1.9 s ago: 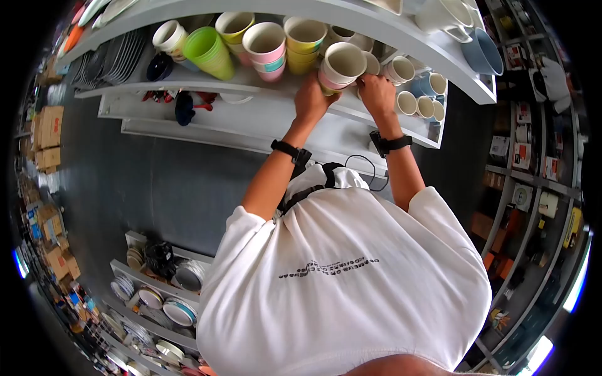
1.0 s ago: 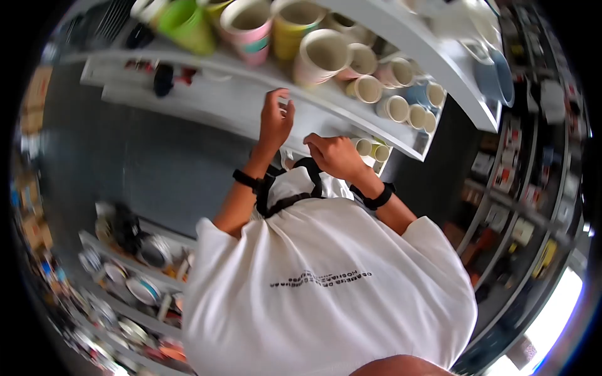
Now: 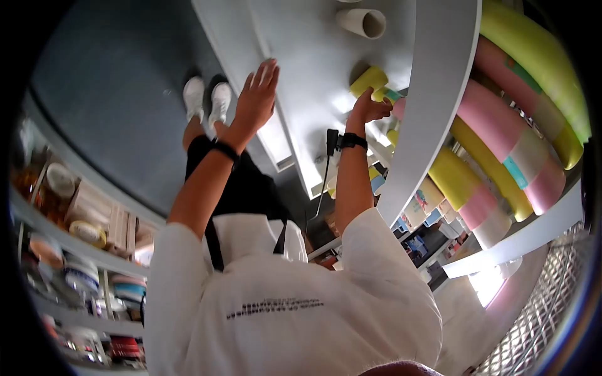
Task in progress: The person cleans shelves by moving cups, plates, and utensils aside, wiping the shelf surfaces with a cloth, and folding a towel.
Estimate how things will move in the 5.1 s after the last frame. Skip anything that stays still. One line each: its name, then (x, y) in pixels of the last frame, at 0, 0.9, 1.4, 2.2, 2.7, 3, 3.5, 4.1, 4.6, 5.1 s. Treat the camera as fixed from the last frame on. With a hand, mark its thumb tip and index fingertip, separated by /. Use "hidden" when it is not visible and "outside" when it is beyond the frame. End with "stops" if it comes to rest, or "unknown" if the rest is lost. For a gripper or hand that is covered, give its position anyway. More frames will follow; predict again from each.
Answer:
yellow plastic cup: (369, 81) (379, 83) (376, 38) (314, 193) (324, 219) (334, 198) (325, 178) (345, 191) (349, 201) (346, 201)
white plastic cup: (362, 23) (362, 23) (362, 23) (314, 192) hidden hidden hidden (342, 183) (341, 190) (337, 187)
left hand: (264, 100)/(270, 74) (274, 85)/(270, 56) (263, 81)/(261, 58) (279, 202)/(317, 167) (327, 224)/(347, 219) (330, 202)/(349, 189) (317, 191)/(339, 176) (325, 157)/(321, 136) (242, 157)/(233, 147) (191, 59)/(190, 46)
right hand: (366, 89)/(385, 101) (369, 78)/(404, 92) (355, 32)/(396, 33) (306, 224)/(341, 202) (333, 242)/(357, 237) (345, 229)/(363, 228) (339, 206)/(357, 208) (349, 214)/(372, 219) (352, 227)/(376, 228) (305, 146)/(322, 136)

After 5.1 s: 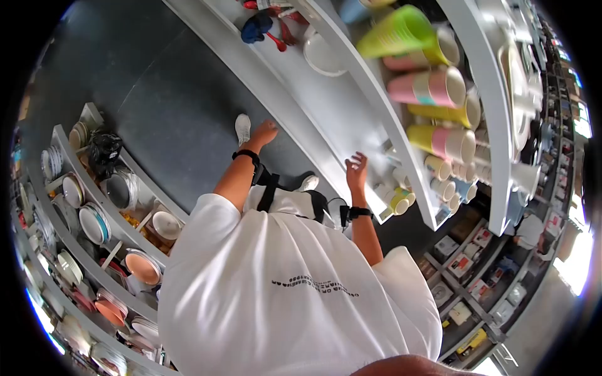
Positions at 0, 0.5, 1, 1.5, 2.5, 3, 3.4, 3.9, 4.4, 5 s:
dark blue cloth: (256, 26) (256, 26) (256, 26) (263, 27) (279, 61) (299, 107) (338, 124) (378, 97) (351, 115) (342, 135)
left hand: (275, 127)/(272, 121) (245, 63)/(241, 57) (239, 48)/(240, 36) (258, 43)/(264, 28) (275, 73)/(275, 63) (287, 126)/(299, 115) (303, 112)/(307, 105) (309, 107)/(310, 105) stops
right hand: (342, 160)/(352, 154) (331, 88)/(337, 84) (332, 78)/(326, 87) (327, 92)/(325, 89) (318, 84)/(314, 89) (305, 108)/(307, 107) (327, 133)/(334, 127) (370, 98)/(378, 94) (343, 118)/(347, 112) (349, 132)/(346, 131)

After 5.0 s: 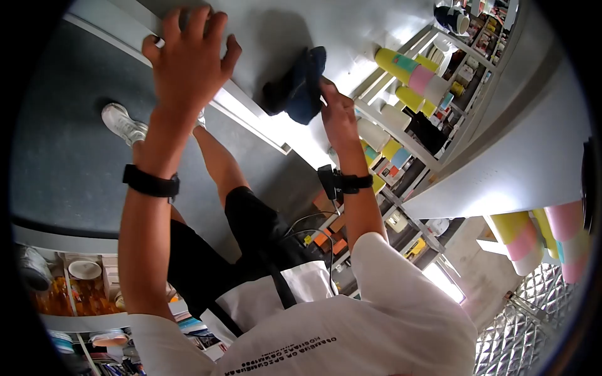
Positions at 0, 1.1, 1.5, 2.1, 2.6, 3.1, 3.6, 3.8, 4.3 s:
white plastic cup: (360, 177) (360, 177) (360, 177) (360, 177) (360, 177) (313, 185) (297, 163) (297, 166) (260, 167)
white plastic cup: (344, 159) (344, 159) (344, 159) (344, 159) (344, 159) (321, 179) (309, 163) (310, 164) (288, 149)
stack of yellow, pink and white cups with teal label: (412, 75) (408, 84) (370, 122) (375, 161) (376, 134) stops
left hand: (221, 38)/(220, 20) (218, 42)/(220, 26) (211, 65)/(220, 35) (257, 114)/(290, 94) (356, 197)/(375, 159) (364, 138)/(343, 118) (317, 178)/(312, 175) (298, 163)/(296, 156) (299, 150)/(293, 142)
right hand: (322, 90)/(311, 79) (404, 73)/(412, 76) (359, 105)/(374, 103) (366, 146)/(379, 149) (342, 224)/(343, 214) (344, 192)/(328, 179) (329, 174)/(311, 159) (322, 172)/(314, 162) (294, 171)/(293, 161)

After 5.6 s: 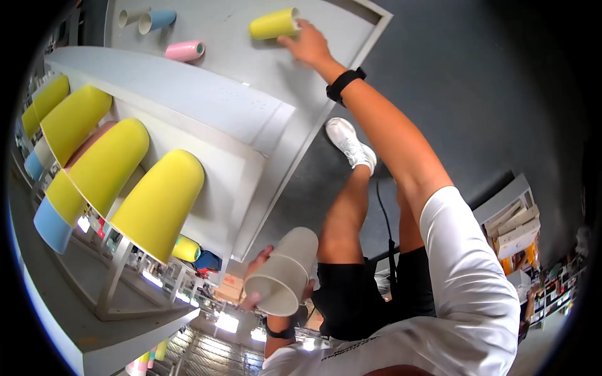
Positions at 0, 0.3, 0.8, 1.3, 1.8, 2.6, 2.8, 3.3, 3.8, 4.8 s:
yellow plastic cup: (274, 24) (287, 34) (511, 157) outside (150, 335) (128, 273) (123, 295) stops
white plastic cup: (278, 285) (282, 305) (194, 341) (131, 295) (107, 313) (136, 283) stops
white plastic cup: (298, 247) (302, 269) (225, 299) (161, 247) (125, 259) (148, 221) hidden hidden hidden (158, 235)
stack of yellow, pink and white cups with teal label: (186, 249) (186, 249) (186, 249) (186, 249) (186, 249) (186, 249) (186, 249) (163, 256) (161, 270) (180, 333)
left hand: (312, 278)/(270, 261) (315, 291)/(257, 272) (234, 318)/(180, 307) (160, 266)/(124, 264) (152, 302)/(123, 275) (171, 264)/(153, 260) (167, 270)/(159, 268) (155, 227)/(143, 218) (162, 231)/(146, 228) (223, 321)/(160, 317)
right hand: (292, 28)/(304, 17) (312, 37)/(317, 30) (516, 149)/(518, 145) outside (174, 366)/(161, 371) (153, 310)/(136, 312) (169, 337)/(149, 346) (243, 306)/(231, 298) (194, 266)/(189, 245) (213, 272)/(193, 261)

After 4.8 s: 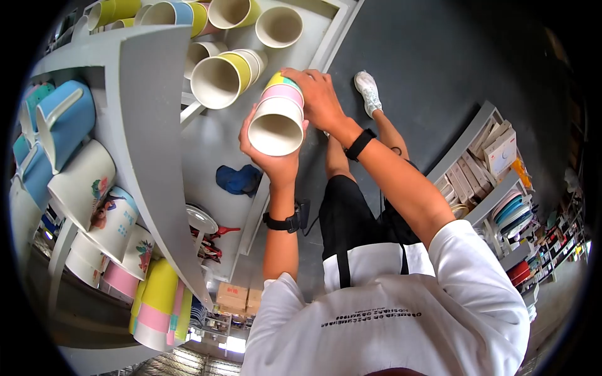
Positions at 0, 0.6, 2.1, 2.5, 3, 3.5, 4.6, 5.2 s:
stack of yellow, pink and white cups with teal label: (278, 115) (284, 87) (286, 44) (273, 50) (273, 50) hidden hidden hidden
dark blue cloth: (239, 180) (239, 180) (239, 180) (239, 180) (239, 180) (239, 192) (149, 123) (204, 122)
yellow plastic cup: (279, 26) (279, 26) (275, 3) (269, 18) hidden hidden hidden hidden
left hand: (310, 121)/(249, 116) (317, 98)/(271, 84) (312, 45)/(295, 48) (323, 60)/(291, 55) (269, 185)/(244, 177) (254, 197)/(244, 182) (145, 106)/(133, 99) (210, 121)/(197, 108)
right hand: (291, 102)/(286, 75) (316, 72)/(307, 41) (297, 3)/outside (347, 64)/(342, 44) (305, 182)/(286, 177) (261, 146)/(258, 143) (263, 131)/(263, 130) (258, 131)/(261, 129)

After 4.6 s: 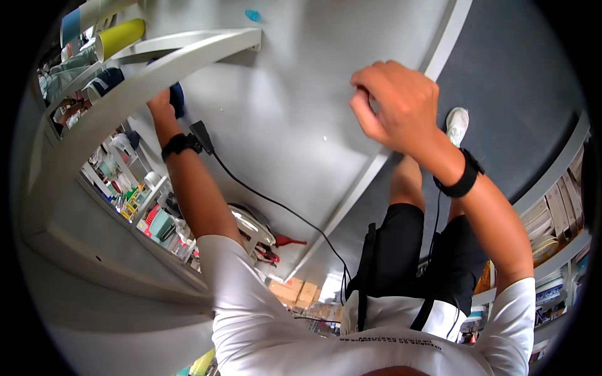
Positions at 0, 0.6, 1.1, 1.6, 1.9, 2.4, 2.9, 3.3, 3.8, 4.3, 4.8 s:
dark blue cloth: (173, 96) (241, 87) (201, 139) (247, 161) (267, 146) (273, 90) (329, 161) (273, 180) (309, 154) (329, 186) (395, 177)
left hand: (164, 72)/(149, 65) (253, 80)/(227, 58) (208, 133)/(193, 121) (300, 159)/(271, 118) (278, 129)/(235, 119) (302, 75)/(264, 51) (334, 129)/(317, 98) (243, 145)/(257, 125) (306, 119)/(274, 139) (330, 156)/(298, 156) (414, 144)/(373, 112)
right hand: (363, 94)/(364, 90) (348, 95)/(356, 91) (355, 90)/(359, 86) (358, 88)/(360, 85) (357, 89)/(358, 84) (366, 119)/(348, 103) (371, 207)/(350, 156) (416, 265)/(403, 239) (480, 225)/(487, 184) (457, 253)/(457, 215) (503, 213)/(528, 171)

